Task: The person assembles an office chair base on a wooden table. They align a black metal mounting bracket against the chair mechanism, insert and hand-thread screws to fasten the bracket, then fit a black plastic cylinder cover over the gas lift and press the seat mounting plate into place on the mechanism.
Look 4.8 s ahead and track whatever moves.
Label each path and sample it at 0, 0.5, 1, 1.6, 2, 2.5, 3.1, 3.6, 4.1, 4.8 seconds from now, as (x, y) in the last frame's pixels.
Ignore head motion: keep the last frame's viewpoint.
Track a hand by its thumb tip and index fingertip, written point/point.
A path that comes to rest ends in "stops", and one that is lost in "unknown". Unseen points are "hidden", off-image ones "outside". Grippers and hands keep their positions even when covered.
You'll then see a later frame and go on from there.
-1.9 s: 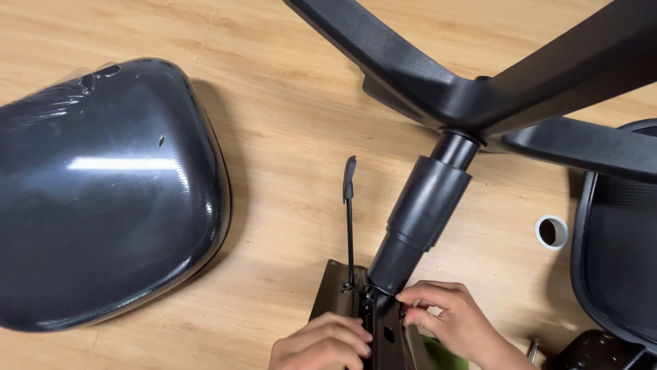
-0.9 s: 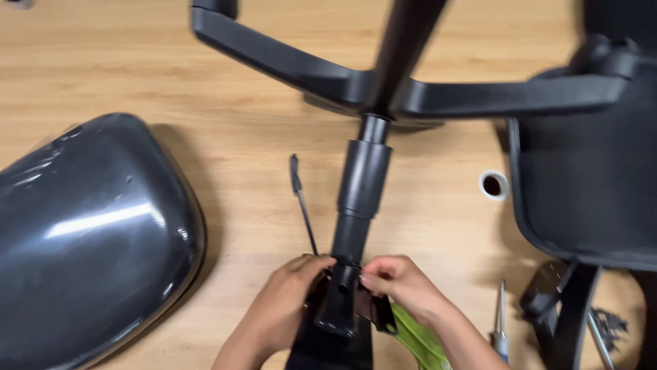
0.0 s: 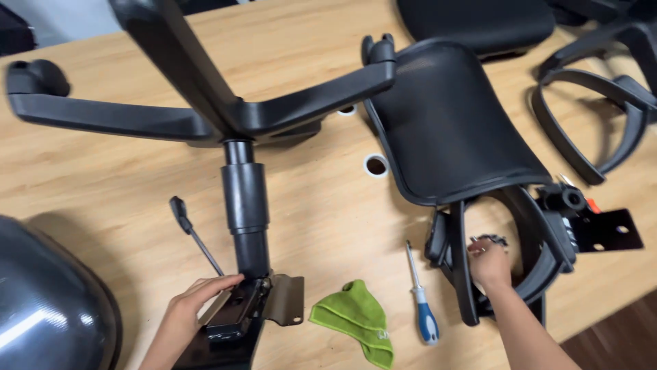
small metal screw: hidden hidden hidden (425, 204) (216, 270) (213, 279) (212, 283) (226, 277) (229, 272) (223, 276)
left hand: (227, 318)/(240, 274) (231, 321)/(238, 281) (225, 320)/(237, 280) (216, 337)/(226, 287) (201, 282)/(210, 269) (213, 281)/(216, 278) (220, 286)/(221, 282) (226, 293)/(236, 274) (227, 293)/(234, 271) (217, 285)/(220, 274)
right hand: (470, 247)/(470, 244) (470, 254)/(476, 250) (469, 256)/(472, 252) (437, 206)/(433, 200) (225, 258)/(223, 259) (218, 273)/(212, 275) (215, 279)/(208, 285) (222, 268)/(218, 269) (233, 264)/(228, 260) (223, 274)/(223, 272)

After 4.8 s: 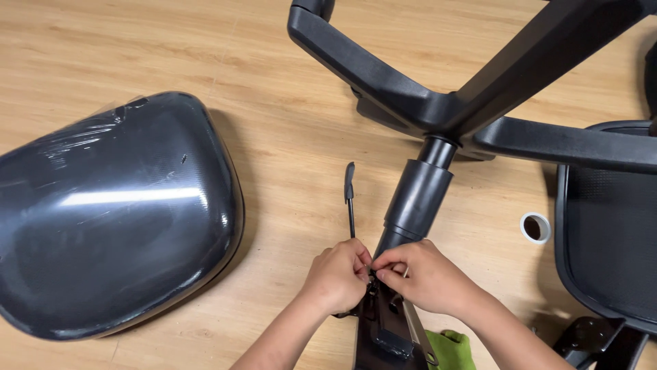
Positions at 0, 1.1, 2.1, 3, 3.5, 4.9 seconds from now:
small metal screw: (371, 272) hidden hidden (363, 267) (376, 254) (378, 276)
left hand: (359, 276)/(364, 266) (323, 251)/(329, 253) (338, 227)/(341, 212) (363, 260)/(358, 256) (374, 254)/(368, 252) (376, 282)/(371, 279)
right hand: (378, 273)/(373, 268) (415, 282)/(405, 278) (390, 215)/(387, 209) (366, 269)/(364, 260) (369, 264)/(381, 251) (398, 261)/(403, 256)

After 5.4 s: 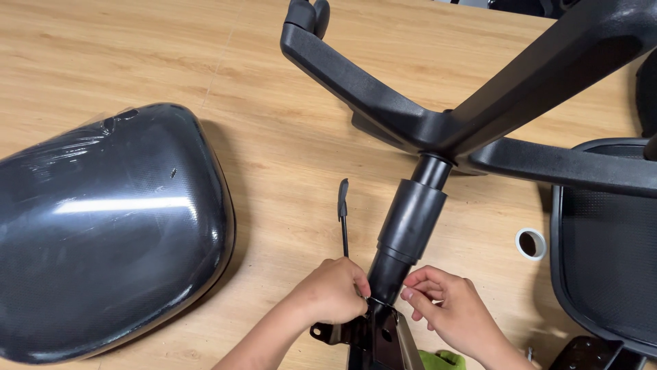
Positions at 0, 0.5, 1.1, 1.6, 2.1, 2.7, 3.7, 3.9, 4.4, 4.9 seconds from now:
black wheeled chair base with gas lift and mechanism: (412, 219) (412, 219) (412, 219) (413, 225) (422, 243) (436, 236) (422, 223) (411, 205) (426, 217) (428, 223)
long silver metal bolt: hidden hidden hidden outside outside outside hidden hidden hidden (647, 356)
left hand: (359, 308)/(362, 299) (355, 311)/(364, 299) (362, 306)/(365, 296) (350, 358)/(384, 336) outside/(397, 369) outside/(424, 366) (389, 350)/(402, 324) (367, 319)/(382, 296) (375, 353)/(409, 315) (355, 352)/(399, 320)
right hand: (402, 291)/(405, 290) (408, 297)/(410, 293) (398, 327)/(396, 321) (412, 342)/(405, 334) outside/(397, 356) outside/(424, 342) outside outside outside (644, 369)/(653, 345)

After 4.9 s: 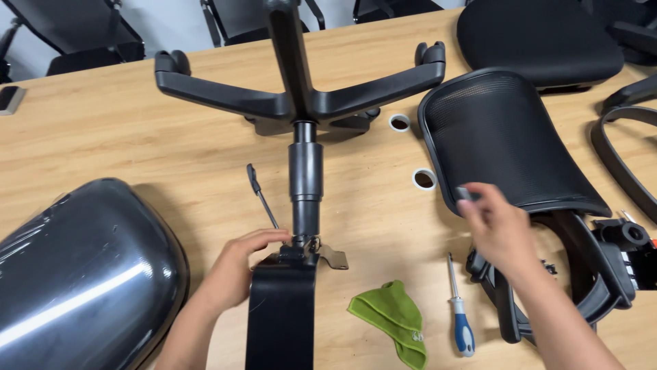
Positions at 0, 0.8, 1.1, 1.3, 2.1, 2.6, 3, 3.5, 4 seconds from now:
black plastic cylinder cover: (625, 234) (625, 234) (625, 234) (629, 233) (642, 229) (519, 209) (340, 183) (297, 194) (310, 203)
long silver metal bolt: (465, 195) (414, 197) (528, 221) (564, 228) (558, 216) (470, 204) (388, 192) (267, 174) (253, 205)
left hand: (268, 272)/(289, 235) (402, 222)/(397, 210) (520, 233)/(517, 234) (563, 247)/(559, 245) (557, 231)/(558, 227) (493, 175)/(504, 200) (313, 158)/(314, 181) (276, 173)/(283, 192) (252, 205)/(269, 204)
right hand: (466, 204)/(470, 188) (425, 200)/(419, 194) (560, 223)/(569, 211) (631, 224)/(642, 210) (628, 224)/(646, 214) (537, 229)/(520, 182) (340, 199)/(345, 140) (289, 228)/(291, 164) (303, 231)/(298, 185)

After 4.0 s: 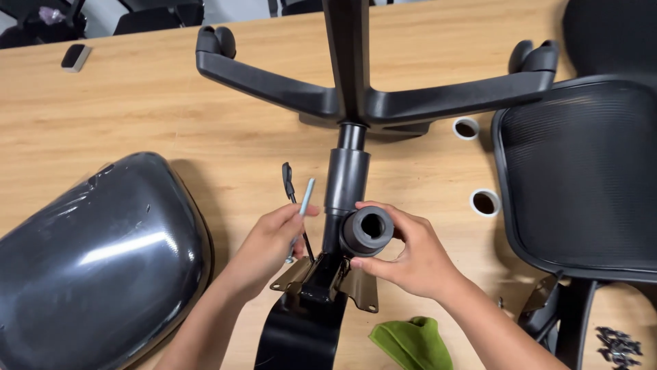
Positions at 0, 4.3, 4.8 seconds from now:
black plastic cylinder cover: (366, 231) (385, 209) (379, 217)
right hand: (355, 265)/(356, 207) (392, 189)/(377, 187) (377, 201)/(363, 193)

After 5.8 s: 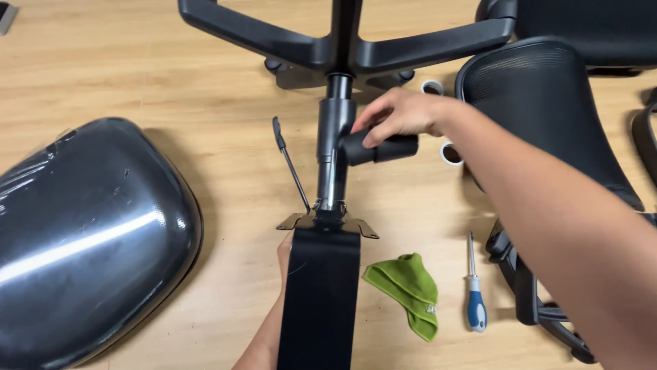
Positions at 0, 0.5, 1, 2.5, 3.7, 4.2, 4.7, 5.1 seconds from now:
black wheeled chair base with gas lift and mechanism: (336, 125) (334, 133) (337, 142) (335, 129) (344, 142) (338, 136) (336, 136) (341, 128)
black plastic cylinder cover: (379, 146) (374, 147) (374, 164) (337, 173) (373, 186) (372, 187) (365, 177) (370, 174)
long silver metal bolt: (332, 182) (332, 186) (343, 207) hidden hidden hidden hidden hidden
left hand: (323, 230)/(326, 226) (320, 238)/(325, 236) (298, 240)/(309, 245) (324, 216)/(318, 223) (330, 228)/(332, 228) (380, 160)/(368, 152) (379, 159)/(360, 143) (379, 153)/(363, 141)
right hand: (369, 152)/(356, 139) (359, 155)/(347, 139) (360, 175)/(343, 159) (323, 157)/(320, 138) (373, 166)/(366, 155) (404, 176)/(392, 167) (411, 298)/(406, 285) (404, 237)/(391, 223)

